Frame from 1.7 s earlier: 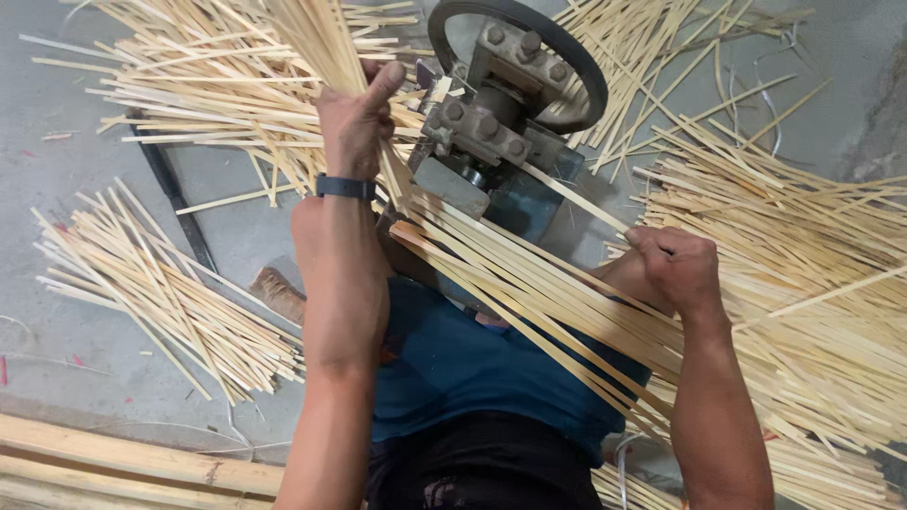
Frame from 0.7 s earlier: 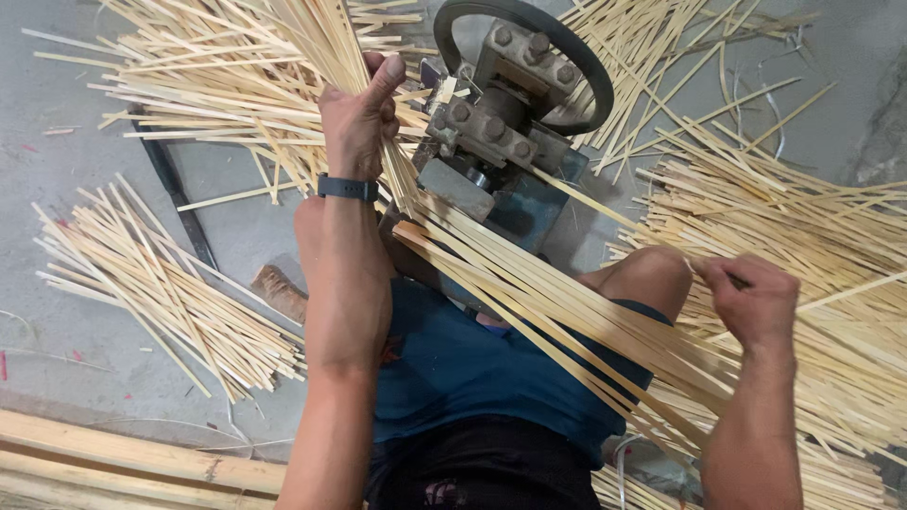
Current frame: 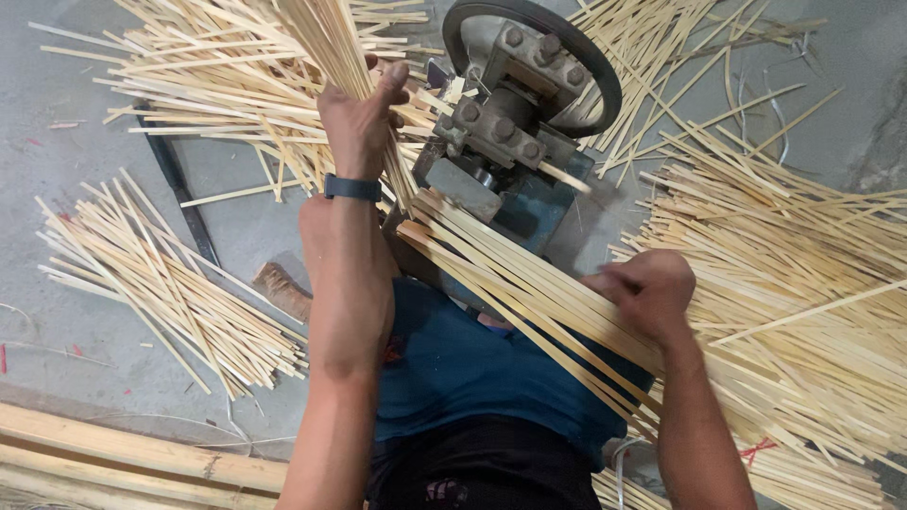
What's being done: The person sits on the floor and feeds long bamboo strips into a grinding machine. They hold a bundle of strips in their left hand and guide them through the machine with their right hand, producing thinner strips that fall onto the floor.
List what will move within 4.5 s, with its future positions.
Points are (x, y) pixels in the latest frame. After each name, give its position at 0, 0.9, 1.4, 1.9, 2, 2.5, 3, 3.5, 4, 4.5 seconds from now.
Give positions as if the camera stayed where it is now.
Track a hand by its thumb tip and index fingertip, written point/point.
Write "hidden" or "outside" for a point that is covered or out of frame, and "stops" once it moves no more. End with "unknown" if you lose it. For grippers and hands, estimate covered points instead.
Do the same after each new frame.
bundle of thin bamboo strips: (340, 60) (293, 66) (340, 57) (334, 62) (318, 57) (315, 61) (344, 65) (286, 57) (304, 64) (342, 66)
bamboo strip: hidden (661, 235) (583, 198) (371, 62) hidden hidden hidden hidden hidden hidden
bamboo strip: hidden hidden hidden (602, 274) (623, 273) (618, 222) (546, 175) hidden hidden hidden
bamboo strip: hidden hidden hidden hidden hidden hidden hidden (607, 285) (670, 240) (600, 207)
left hand: (401, 66)/(374, 63) (324, 60)/(323, 55) (402, 56)/(386, 73) (380, 52)/(379, 53) (350, 41)/(354, 52) (371, 56)/(362, 66) (390, 52)/(403, 75) (317, 33)/(332, 46) (352, 52)/(353, 56) (399, 60)/(382, 64)
right hand: (603, 276)/(605, 268) (727, 268)/(726, 275) (645, 237)/(646, 237) (615, 279)/(612, 281) (648, 284)/(647, 272) (662, 243)/(657, 242) (618, 259)/(614, 260) (624, 287)/(623, 283) (721, 258)/(722, 261) (644, 232)/(646, 230)

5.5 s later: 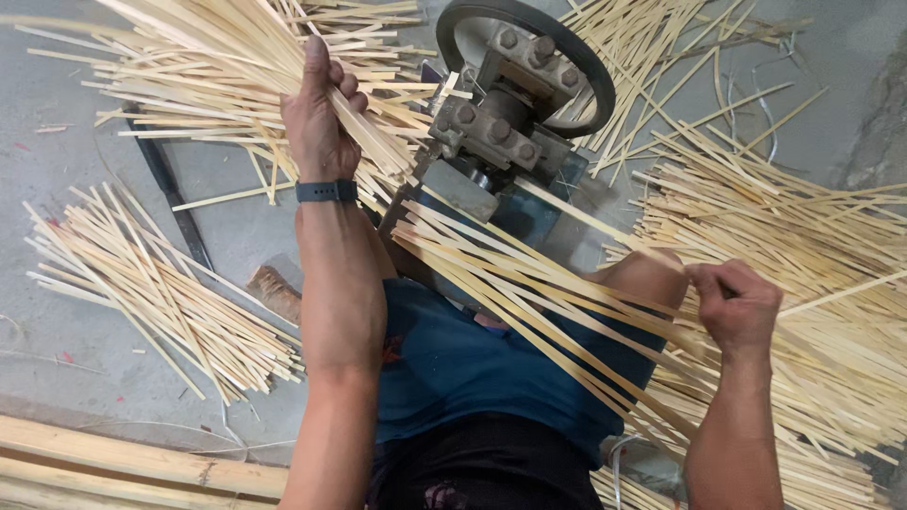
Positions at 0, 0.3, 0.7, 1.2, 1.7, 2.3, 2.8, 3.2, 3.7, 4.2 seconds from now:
bundle of thin bamboo strips: (281, 68) (319, 61) (338, 61) (332, 60) (342, 59) (347, 62) stops
bamboo strip: (659, 256) (612, 215) (566, 183) hidden hidden hidden hidden hidden hidden hidden
bamboo strip: hidden hidden hidden (600, 281) (606, 213) hidden hidden hidden hidden hidden
bamboo strip: hidden hidden hidden hidden hidden (586, 286) (651, 277) (597, 214) hidden hidden
bamboo strip: hidden hidden hidden hidden hidden hidden hidden hidden (586, 290) (662, 251)
left hand: (310, 41)/(324, 64) (368, 51)/(361, 56) (385, 53)/(383, 54) (371, 45)/(371, 50) (401, 62)/(379, 53) (393, 56)/(388, 58) (395, 64)/(388, 66) (413, 67)/(390, 63) (401, 60)/(391, 62) (402, 61)/(389, 61)
right hand: (691, 266)/(692, 271) (643, 227)/(640, 233) (602, 266)/(609, 244) (621, 293)/(623, 291) (633, 230)/(631, 228) (582, 288)/(585, 277) (682, 289)/(680, 290) (633, 235)/(632, 237) (590, 298)/(592, 290) (691, 272)/(696, 269)

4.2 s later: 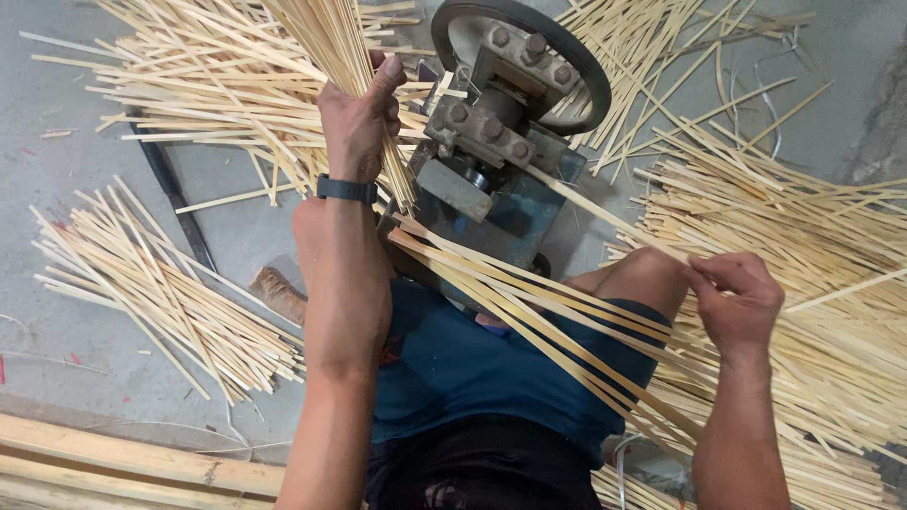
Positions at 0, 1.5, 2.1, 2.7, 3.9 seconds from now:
bundle of thin bamboo strips: (344, 64) (220, 104) (320, 70) (314, 69) (269, 74)
bamboo strip: hidden (651, 237) (592, 195) hidden hidden
bamboo strip: hidden hidden hidden (648, 261) (345, 70)
left hand: (395, 61)/(383, 61) (273, 77)/(284, 83) (373, 58)/(360, 62) (368, 56)/(352, 59) (307, 49)/(313, 58)
right hand: (689, 267)/(694, 263) (707, 269)/(710, 268) (624, 268)/(624, 258) (694, 272)/(693, 274) (593, 298)/(594, 298)

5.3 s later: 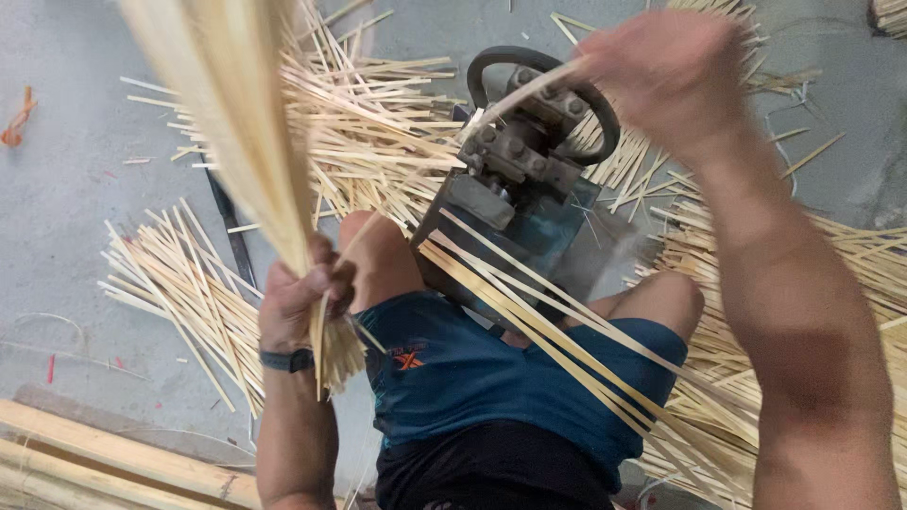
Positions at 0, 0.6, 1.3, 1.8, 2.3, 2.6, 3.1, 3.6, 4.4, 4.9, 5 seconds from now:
bundle of thin bamboo strips: (255, 156) (205, 154) (192, 136) (310, 101) (354, 97) (366, 110) (330, 100) (295, 109) (331, 79) (257, 94) (252, 89)
bamboo strip: (531, 88) (309, 202) hidden hidden hidden hidden hidden hidden hidden hidden hidden
bamboo strip: (581, 309) (581, 309) (578, 310) (656, 294) (638, 251) (600, 237) (383, 97) hidden hidden hidden hidden
bamboo strip: hidden hidden hidden (590, 328) (590, 328) (590, 328) (618, 322) (646, 257) hidden hidden hidden
bamboo strip: hidden hidden hidden hidden hidden hidden hidden hidden (567, 351) (610, 330) (643, 324)
left hand: (326, 274)/(325, 256) (298, 191)/(286, 193) (270, 138)/(278, 146) (359, 104)/(359, 114) (419, 107)/(402, 116) (414, 104)/(411, 110) (373, 86)/(376, 92) (342, 103)/(335, 106) (392, 97)/(391, 100) (344, 127)/(340, 129) (340, 119)/(339, 124)
right hand: (584, 66)/(581, 72) (695, 138)/(734, 104) (586, 313)/(589, 306) (678, 297)/(677, 299) (664, 263)/(665, 275) (662, 272)/(662, 280) (640, 337)/(646, 328) (680, 270)/(681, 269) (564, 359)/(565, 353) (623, 340)/(621, 331) (656, 331)/(653, 323)

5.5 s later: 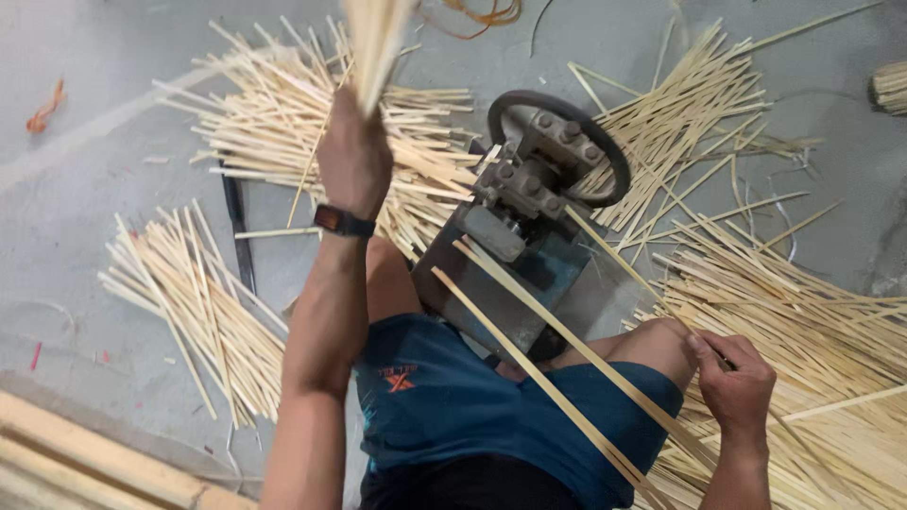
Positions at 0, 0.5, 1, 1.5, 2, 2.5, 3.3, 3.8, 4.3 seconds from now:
bundle of thin bamboo strips: (371, 64) (772, 145) (761, 85) (686, 139) stops
bamboo strip: (680, 322) (682, 318) (667, 332) (694, 338) (725, 309) (634, 269) (378, 99) stops
bamboo strip: (595, 361) (595, 361) (595, 361) (595, 361) (595, 361) (595, 361) (613, 313) (615, 317) (730, 314)
left hand: (375, 113)/(358, 92) (713, 127)/(725, 91) (753, 92)/(757, 73) (735, 106)/(723, 59) outside (470, 107)/(465, 108) (363, 88)/(382, 80) stops
right hand: (695, 339)/(698, 334) (701, 332)/(706, 327) (674, 339)/(673, 333) (705, 346)/(698, 342) (741, 321)/(745, 316) (651, 280)/(650, 272) (619, 333)/(622, 331) (631, 335)/(630, 327) (746, 342)/(749, 347)

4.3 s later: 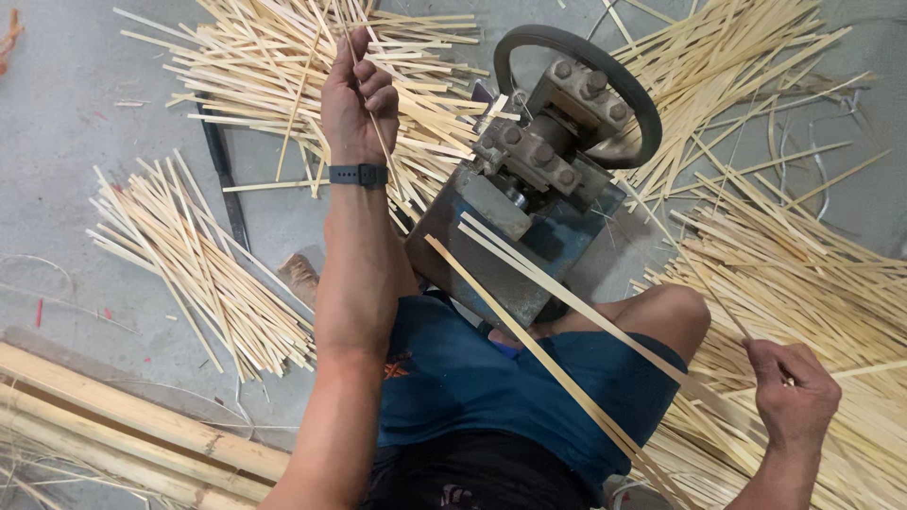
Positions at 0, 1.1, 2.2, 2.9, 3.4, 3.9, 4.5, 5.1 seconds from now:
bamboo strip: (354, 64) (382, 74) (360, 93) (387, 77) (399, 74) (396, 81) (390, 80) (389, 83)
bamboo strip: (737, 326) (649, 259) hidden hidden hidden hidden hidden hidden
bamboo strip: (624, 339) (624, 339) (667, 329) (697, 281) (655, 267) (695, 312) (649, 252) (622, 226)
left hand: (336, 42)/(357, 35) (428, 63)/(432, 71) (342, 43)/(369, 53) (421, 60)/(425, 79) (446, 73)/(443, 78) (434, 68)/(439, 80) (428, 68)/(431, 80) (423, 64)/(417, 68)
right hand: (747, 344)/(749, 348) (677, 276)/(675, 275) (675, 338)/(681, 336) (717, 288)/(716, 289) (663, 274)/(667, 261) (705, 310)/(695, 300) (614, 235)/(622, 214) (629, 264)/(641, 256)

